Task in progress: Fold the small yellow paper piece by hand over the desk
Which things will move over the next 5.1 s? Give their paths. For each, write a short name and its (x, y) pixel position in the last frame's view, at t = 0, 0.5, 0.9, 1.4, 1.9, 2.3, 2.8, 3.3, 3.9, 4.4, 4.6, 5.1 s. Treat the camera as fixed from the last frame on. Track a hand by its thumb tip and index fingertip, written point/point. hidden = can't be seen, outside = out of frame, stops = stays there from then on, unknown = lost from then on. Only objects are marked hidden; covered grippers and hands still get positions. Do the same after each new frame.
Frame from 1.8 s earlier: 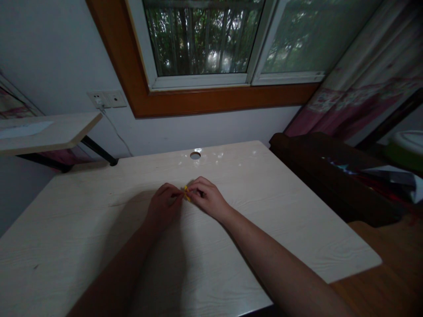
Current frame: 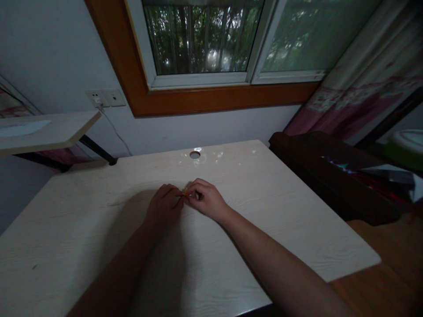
left hand: (181, 197)/(183, 198) (181, 195)/(182, 194) (183, 196)/(181, 191) (181, 194)/(181, 191) (181, 196)/(182, 191) (182, 195)/(179, 192) stops

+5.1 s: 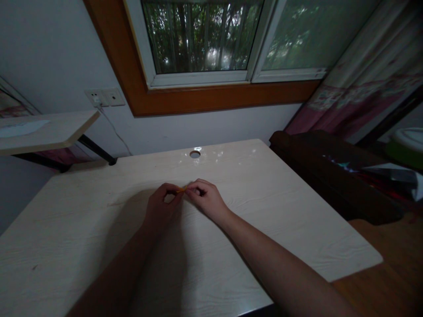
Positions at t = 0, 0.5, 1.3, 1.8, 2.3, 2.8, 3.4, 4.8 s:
left hand: (181, 194)/(179, 191) (182, 194)/(173, 188) (182, 194)/(171, 189) (180, 194)/(170, 188) (182, 196)/(171, 190) (181, 194)/(171, 189) (182, 195)/(172, 188) (181, 195)/(175, 187)
right hand: (187, 192)/(185, 192) (187, 191)/(187, 192) (191, 184)/(188, 189) (185, 192)/(186, 192) (184, 194)/(186, 193) (185, 193)/(186, 193) (185, 192)/(186, 193) (188, 194)/(183, 193)

